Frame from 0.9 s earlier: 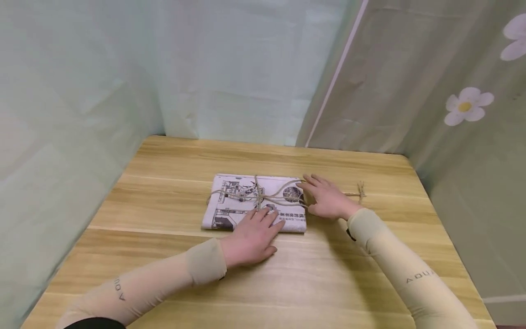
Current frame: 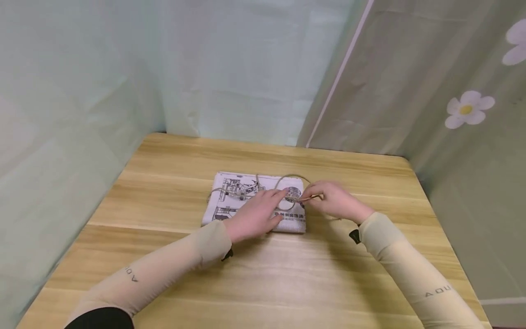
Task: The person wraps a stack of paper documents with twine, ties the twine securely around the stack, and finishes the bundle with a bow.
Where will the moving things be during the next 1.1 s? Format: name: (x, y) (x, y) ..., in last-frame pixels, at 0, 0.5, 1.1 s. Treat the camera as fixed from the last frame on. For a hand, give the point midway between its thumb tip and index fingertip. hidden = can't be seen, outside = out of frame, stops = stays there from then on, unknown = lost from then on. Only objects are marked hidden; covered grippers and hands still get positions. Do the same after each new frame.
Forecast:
brown jute twine: (275, 193) (266, 196) (264, 196)
left hand: (277, 206) (274, 228) (268, 232)
right hand: (294, 204) (278, 191) (264, 189)

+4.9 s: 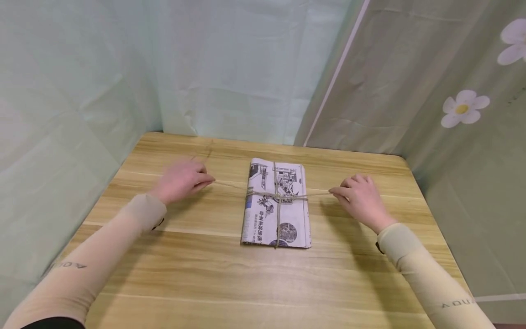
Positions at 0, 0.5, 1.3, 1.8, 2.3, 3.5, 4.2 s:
left hand: (202, 184) (220, 189) (234, 196) (233, 196) (233, 199) (235, 188) (233, 184)
right hand: (324, 195) (311, 202) (303, 208) (303, 206) (303, 207) (300, 194) (300, 191)

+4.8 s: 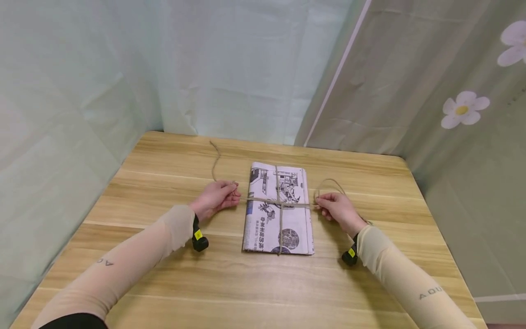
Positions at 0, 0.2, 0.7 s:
left hand: (228, 186) (231, 179) (244, 168)
right hand: (308, 201) (310, 195) (313, 179)

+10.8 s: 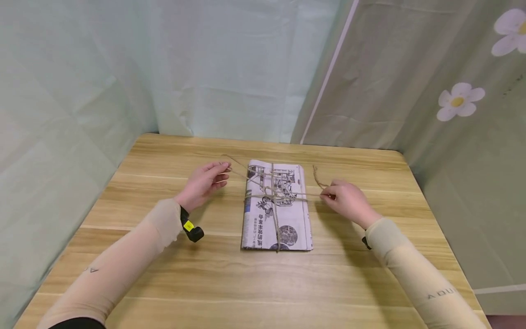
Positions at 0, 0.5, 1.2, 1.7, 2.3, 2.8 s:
left hand: (219, 165) (198, 172) (189, 190) (191, 190) (197, 180) (243, 192)
right hand: (313, 198) (324, 201) (331, 202) (329, 201) (318, 197) (288, 196)

